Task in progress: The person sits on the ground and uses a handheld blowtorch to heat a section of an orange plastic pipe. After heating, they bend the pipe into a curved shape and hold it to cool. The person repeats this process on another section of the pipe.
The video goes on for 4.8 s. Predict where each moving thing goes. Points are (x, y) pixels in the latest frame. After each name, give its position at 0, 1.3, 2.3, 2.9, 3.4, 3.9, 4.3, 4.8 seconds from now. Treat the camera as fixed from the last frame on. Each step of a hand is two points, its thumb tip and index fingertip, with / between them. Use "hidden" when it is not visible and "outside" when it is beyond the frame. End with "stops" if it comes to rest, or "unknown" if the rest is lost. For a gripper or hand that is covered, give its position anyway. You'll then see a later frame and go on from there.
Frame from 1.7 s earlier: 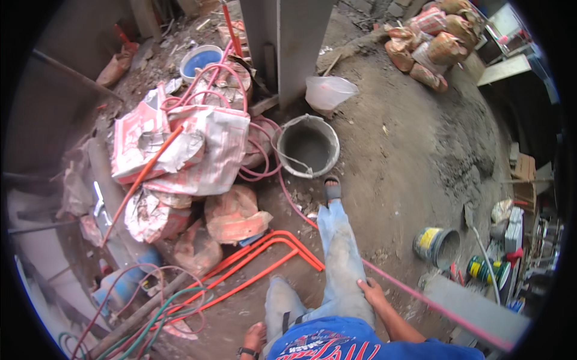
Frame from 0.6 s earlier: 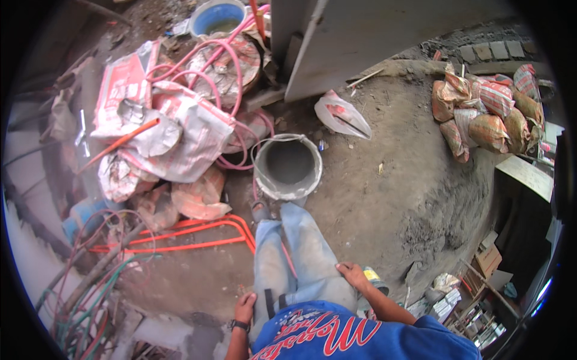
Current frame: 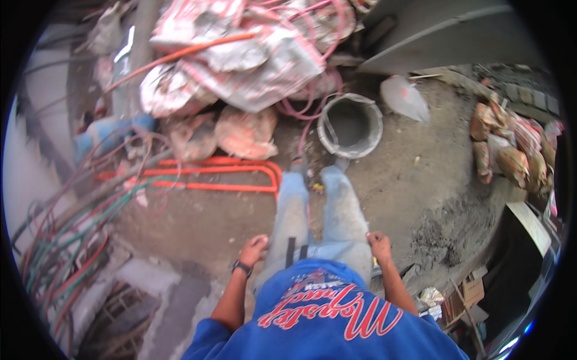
left hand: (266, 238)/(266, 236) (217, 290)/(213, 288) (269, 321)/(271, 312) (262, 318)/(267, 313) (240, 314)/(245, 308) (220, 314)/(227, 312) (219, 315)/(225, 314) (228, 318)/(233, 318)
right hand: (368, 235)/(368, 238) (272, 286)/(286, 278) (269, 322)/(269, 321) (264, 319)/(265, 317) (244, 314)/(248, 316) (214, 317)/(217, 313) (209, 315)/(214, 310) (221, 310)/(223, 307)

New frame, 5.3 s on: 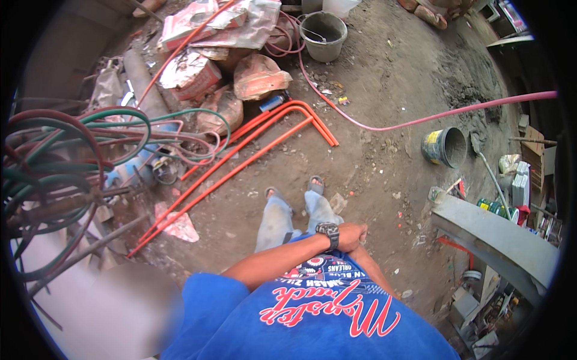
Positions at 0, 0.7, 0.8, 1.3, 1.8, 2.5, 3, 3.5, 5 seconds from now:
blue lighter: hidden hidden hidden hidden (308, 282) (328, 271) (350, 251) (338, 258) (329, 180)
left hand: (356, 242)/(360, 236) (358, 239)/(362, 230) (356, 240)/(360, 231) (272, 210)/(267, 207) (219, 246)/(214, 248) (227, 258)/(232, 259) unknown
right hand: (345, 255)/(344, 250) (356, 259)/(354, 250) (363, 256)/(360, 247) (317, 242)/(323, 233) (295, 285)/(300, 282) (318, 274)/(319, 274) (340, 259)/(342, 257) (328, 266)/(330, 265) (319, 182)/(323, 185)

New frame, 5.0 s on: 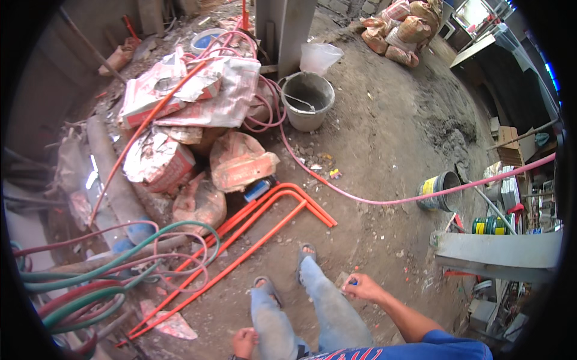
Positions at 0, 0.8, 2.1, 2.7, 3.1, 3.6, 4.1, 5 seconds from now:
blue lighter: (352, 282) (291, 233) (304, 222) (299, 219) (300, 221) (298, 219) (297, 212) (306, 216)
left hand: (251, 328)/(254, 327) (254, 241)/(254, 242) (260, 243)/(256, 238) (256, 239)/(253, 237) (256, 238)/(254, 236) (251, 239)/(249, 238) (250, 241)/(248, 239) (265, 200)/(263, 195)
right hand: (342, 287)/(346, 288) (283, 236)/(285, 233) (299, 228)/(299, 223) (294, 226)/(295, 220) (294, 227)/(295, 222) (291, 224)/(293, 218) (289, 216)/(288, 211) (296, 220)/(304, 221)

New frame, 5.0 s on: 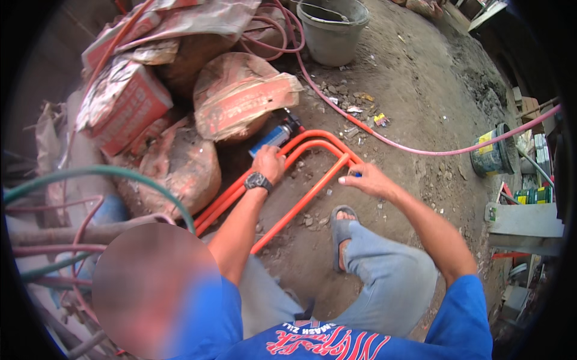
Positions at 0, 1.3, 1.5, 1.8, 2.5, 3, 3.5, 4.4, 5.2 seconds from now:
blue lighter: (357, 175) (382, 161) (364, 155) (341, 177) (346, 146) (328, 156) (323, 150) (289, 129) (239, 98)
blowtorch with blue and white gas canister: (275, 138) (340, 147) (329, 141) (306, 144) (256, 203) (248, 218) (252, 223) (235, 250) (225, 251)
left hand: (284, 157)/(279, 150) (322, 144)/(334, 121) (299, 145)/(324, 110) (271, 143)/(280, 93) (207, 151)/(231, 146) (194, 165)/(222, 159) (196, 166)/(230, 163) (180, 226)/(201, 212) (178, 249)/(195, 232)
right hand: (342, 181)/(353, 185) (362, 175)/(360, 156) (333, 192)/(339, 140) (307, 193)/(321, 150) (319, 146)/(326, 157) (307, 160)/(321, 160) (305, 154)/(309, 155) (286, 132)/(286, 126) (240, 102)/(239, 92)

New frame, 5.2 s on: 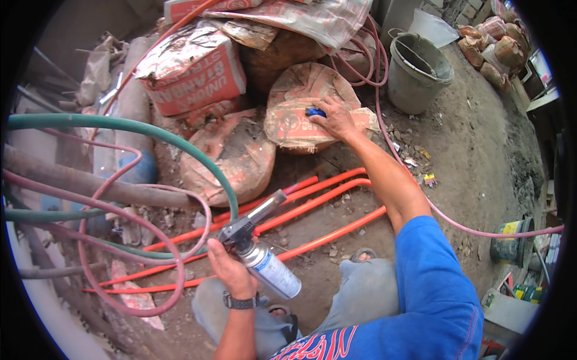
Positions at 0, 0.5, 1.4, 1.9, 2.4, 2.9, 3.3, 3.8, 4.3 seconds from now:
blowtorch with blue and white gas canister: (261, 263) (304, 248) (395, 251) (400, 262) (398, 269) (370, 307) (359, 305) (352, 315) (340, 308)
straight orange plastic pipe: (251, 267) (251, 267) (251, 267) (251, 267) (251, 267) (259, 262) (260, 259) (263, 256) (266, 261)
left hand: (208, 241)/(230, 229) (260, 212)/(282, 208) (383, 288)/(391, 242) (388, 278)/(386, 252) (372, 294)/(374, 270) (278, 255)/(271, 243) (284, 257)/(278, 246) (285, 256)/(279, 247) (290, 257)/(286, 250)
right hand: (313, 117)/(315, 106) (362, 200)/(361, 195) (393, 275)/(400, 227) (406, 253)/(437, 232) (412, 247)/(415, 243) (369, 294)/(377, 268) (345, 308)/(356, 286) (338, 318)/(350, 295) (333, 313)/(339, 291)

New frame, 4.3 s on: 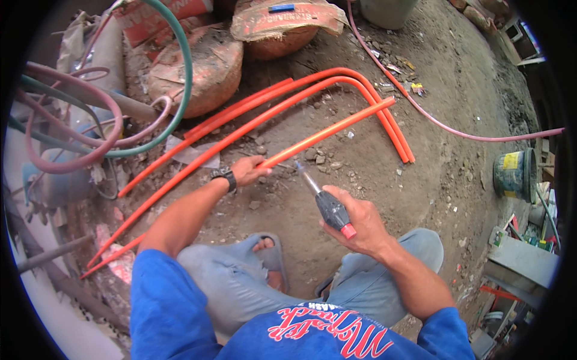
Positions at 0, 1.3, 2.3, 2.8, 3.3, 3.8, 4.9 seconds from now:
blowtorch with blue and white gas canister: (334, 213) (371, 171) (369, 170) (388, 162) (368, 170) (389, 158) (396, 155)
straight orange plastic pipe: (242, 176) (282, 139) (280, 137) (278, 134) (278, 135) (276, 138) (277, 144)
left hand: (270, 172)/(265, 166) (313, 137)/(302, 129) (313, 137)/(298, 129) (312, 127)/(298, 135) (312, 128)/(302, 136) (308, 139)/(300, 138) (306, 145)/(294, 140)
right hand: (326, 223)/(329, 187) (366, 176)/(373, 145) (364, 172)/(373, 142) (367, 165)/(379, 135) (360, 173)/(368, 141) (368, 162)/(380, 133) (376, 159)/(386, 132)

